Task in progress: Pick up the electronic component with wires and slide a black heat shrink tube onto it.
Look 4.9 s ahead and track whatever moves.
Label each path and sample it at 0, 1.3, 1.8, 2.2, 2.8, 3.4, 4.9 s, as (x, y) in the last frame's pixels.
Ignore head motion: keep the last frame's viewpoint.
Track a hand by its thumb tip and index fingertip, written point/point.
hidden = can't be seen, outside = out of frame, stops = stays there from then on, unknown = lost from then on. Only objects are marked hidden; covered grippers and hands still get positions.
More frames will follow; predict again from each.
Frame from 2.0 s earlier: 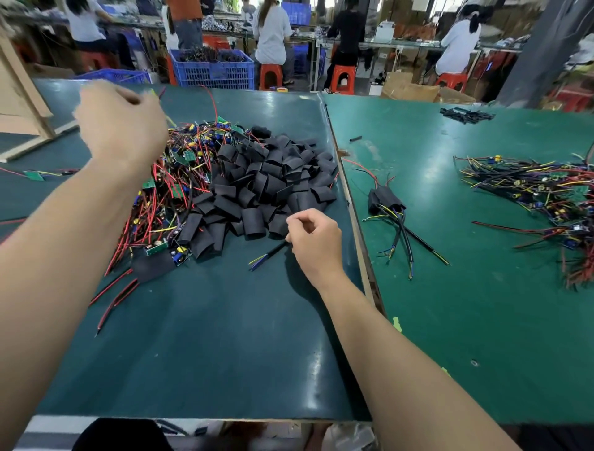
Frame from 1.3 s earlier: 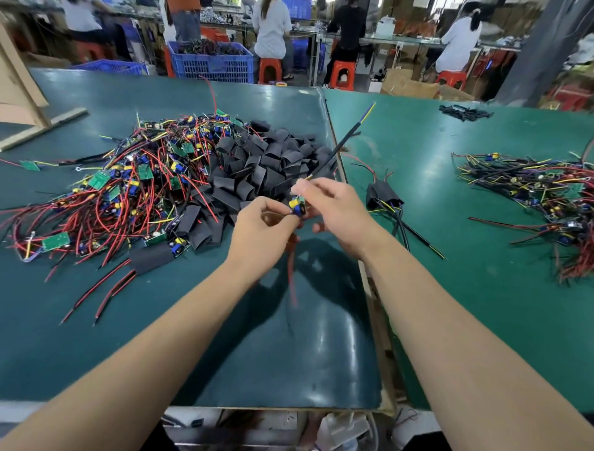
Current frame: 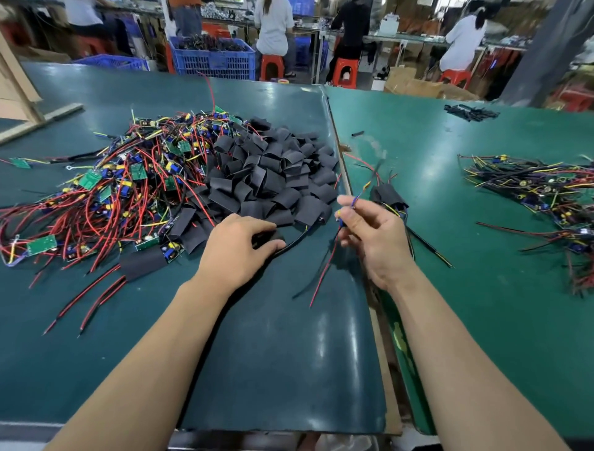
small circuit board with wires: (344, 217) (392, 195) (378, 198) (374, 201) (368, 202) (315, 219) (312, 226)
black heat shrink tube: (265, 237) (277, 231) (270, 225) (264, 219) (281, 236) (297, 232) (294, 227)
left hand: (282, 239)/(276, 227) (283, 241)/(280, 207) (279, 231)/(266, 192) (276, 223)/(251, 180) (286, 244)/(289, 207) (303, 239)/(305, 205) (299, 237)/(302, 207)
right hand: (340, 212)/(338, 199) (385, 193)/(392, 186) (370, 195)/(376, 187) (366, 199)/(370, 191) (361, 199)/(361, 189) (320, 219)/(323, 207) (320, 237)/(323, 229)

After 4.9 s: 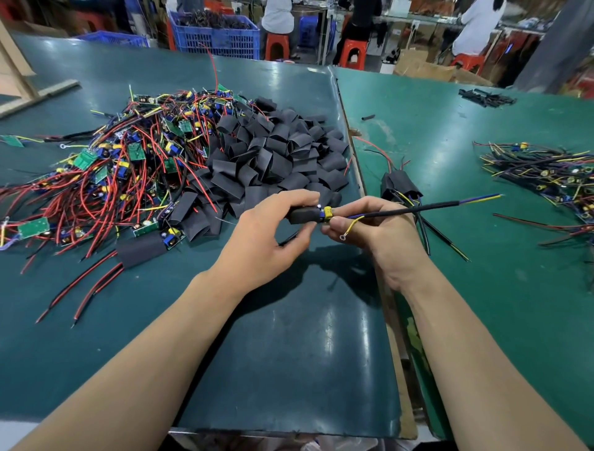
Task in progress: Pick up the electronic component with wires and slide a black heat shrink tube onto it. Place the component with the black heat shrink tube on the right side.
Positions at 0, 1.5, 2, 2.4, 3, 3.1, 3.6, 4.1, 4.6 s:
small circuit board with wires: (322, 214) (323, 218) (321, 209) (318, 215) (345, 191) (398, 169) (417, 184) (435, 197) (435, 197)
black heat shrink tube: (303, 215) (307, 221) (309, 211) (311, 215) (343, 190) (397, 168) (418, 183) (434, 196) (434, 196)
left hand: (308, 225)/(313, 192) (312, 230)/(319, 201) (299, 223)/(302, 195) (311, 224)/(306, 197) (314, 211)/(300, 177) (303, 202)/(291, 179) (289, 202)/(289, 199) (232, 160)/(225, 154) (173, 163)/(151, 154)
right hand: (331, 226)/(334, 217) (324, 230)/(328, 211) (327, 220)/(329, 202) (329, 219)/(332, 205) (352, 196)/(355, 199) (396, 174)/(397, 178) (406, 185)/(396, 175) (327, 202)/(324, 206) (322, 206)/(316, 214)

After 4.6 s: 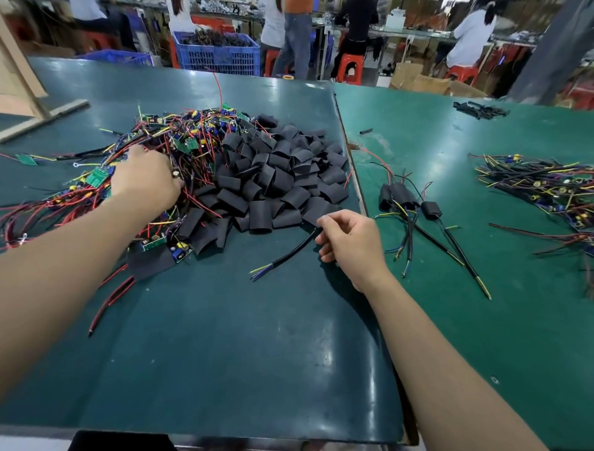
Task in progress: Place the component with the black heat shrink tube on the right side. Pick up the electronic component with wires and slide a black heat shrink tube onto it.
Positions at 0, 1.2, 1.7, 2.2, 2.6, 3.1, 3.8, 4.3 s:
small circuit board with wires: (175, 174) (324, 202) (381, 192) (392, 196) (367, 191) (357, 188) (386, 196) (390, 194)
black heat shrink tube: hidden hidden hidden (224, 206) (249, 225) (246, 236) (270, 214) (274, 202)
left hand: (180, 180)/(159, 172) (326, 204)/(309, 205) (233, 206)/(215, 190) (238, 198)/(222, 172) (276, 226)/(257, 219) (259, 242)/(264, 220) (281, 216)/(277, 200) (279, 213)/(274, 191)
right hand: (323, 219)/(317, 227) (304, 226)/(305, 190) (365, 190)/(358, 191) (368, 191)/(370, 185) (356, 196)/(356, 189) (366, 190)/(356, 181) (368, 192)/(377, 183) (386, 183)/(385, 179)

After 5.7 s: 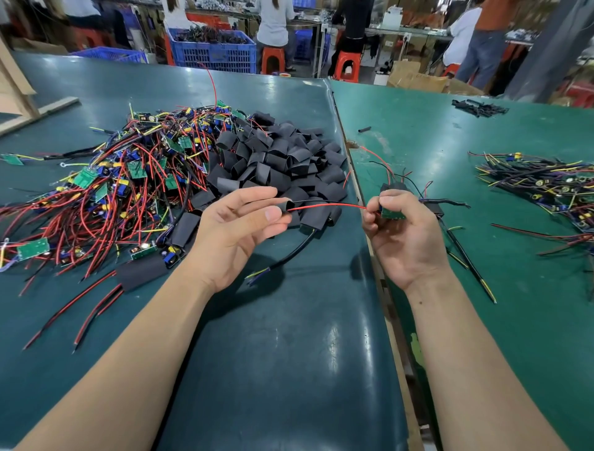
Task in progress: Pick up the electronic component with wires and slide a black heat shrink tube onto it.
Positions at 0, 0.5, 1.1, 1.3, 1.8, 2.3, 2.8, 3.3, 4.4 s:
small circuit board with wires: (392, 211) (391, 211) (389, 211) (388, 211) (389, 209) (385, 210) (386, 210) (378, 212) (325, 213)
black heat shrink tube: (283, 206) (272, 199) (284, 213) (286, 213) (280, 213) (274, 208) (272, 201) (269, 200) (302, 219)
left hand: (277, 215)/(278, 193) (266, 211)/(267, 189) (285, 229)/(281, 199) (284, 229)/(280, 198) (280, 224)/(280, 198) (270, 221)/(274, 193) (267, 214)/(266, 188) (265, 212)/(264, 187) (304, 231)/(300, 215)
right hand: (377, 202)/(382, 200) (380, 203)/(386, 203) (375, 200)/(381, 198) (375, 198)/(380, 195) (376, 195)/(377, 197) (373, 196)/(375, 199) (373, 195)/(376, 196) (365, 200)/(368, 201) (330, 215)/(329, 205)

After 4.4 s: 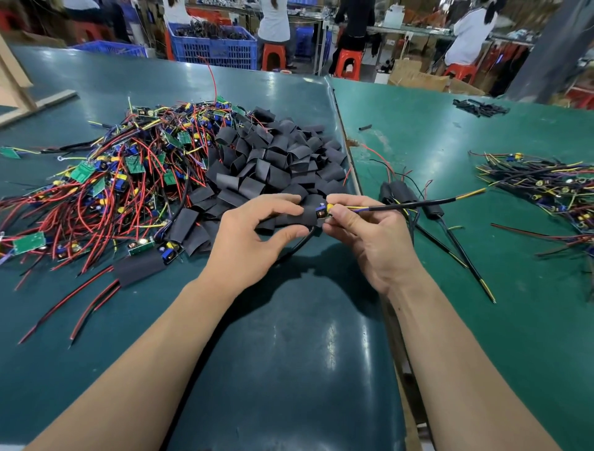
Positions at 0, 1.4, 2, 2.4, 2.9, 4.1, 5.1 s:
small circuit board with wires: (325, 211) (322, 227) (315, 215) (312, 220) (314, 217) (311, 221) (424, 193)
black heat shrink tube: (302, 217) (297, 227) (296, 220) (296, 226) (297, 224) (306, 223) (425, 192)
left hand: (304, 229)/(300, 213) (311, 240)/(305, 216) (311, 233)/(300, 208) (313, 235)/(310, 205) (304, 238)/(301, 207) (315, 246)/(307, 207) (286, 203)/(281, 204)
right hand: (330, 213)/(329, 202) (328, 234)/(332, 217) (324, 224)/(323, 210) (321, 228)/(323, 218) (324, 227)/(325, 218) (323, 220)/(315, 216) (391, 197)/(391, 191)

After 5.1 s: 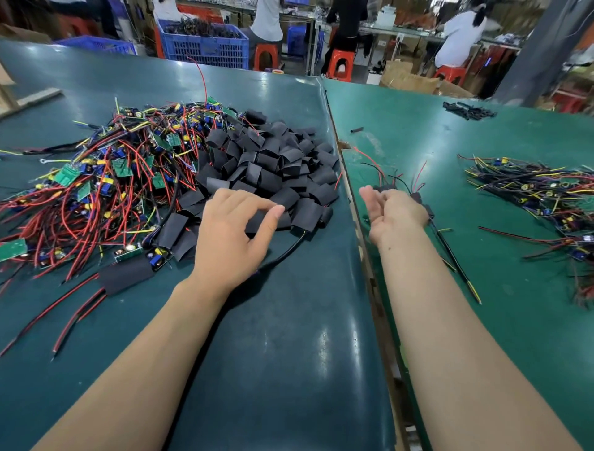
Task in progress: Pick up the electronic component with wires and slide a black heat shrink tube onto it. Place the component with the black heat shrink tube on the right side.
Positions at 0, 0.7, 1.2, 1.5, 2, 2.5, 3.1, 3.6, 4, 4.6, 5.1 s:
small circuit board with wires: hidden hidden hidden hidden hidden hidden hidden hidden (144, 174) (327, 213) (349, 193)
black heat shrink tube: hidden (254, 208) (299, 227) (301, 241) (292, 247) (292, 247) (294, 244) (292, 246) (293, 245) (302, 254) (294, 257)
left hand: (277, 209)/(273, 209) (248, 211)/(249, 203) (282, 230)/(290, 218) (238, 221)/(230, 208) (215, 193)/(214, 193) (155, 193)/(118, 191) (123, 174)/(121, 176) (177, 177)/(178, 197) (162, 176)/(144, 186) (295, 205)/(315, 194) (288, 265)/(319, 245)
right hand: (382, 201)/(382, 195) (342, 209)/(335, 213) (296, 232)/(294, 218) (296, 240)/(294, 225) (302, 237)/(295, 228) (301, 237)/(295, 232) (301, 234)/(295, 234) (302, 232)/(297, 234) (301, 232)/(296, 236) (331, 189)/(313, 190) (353, 194)/(356, 180)

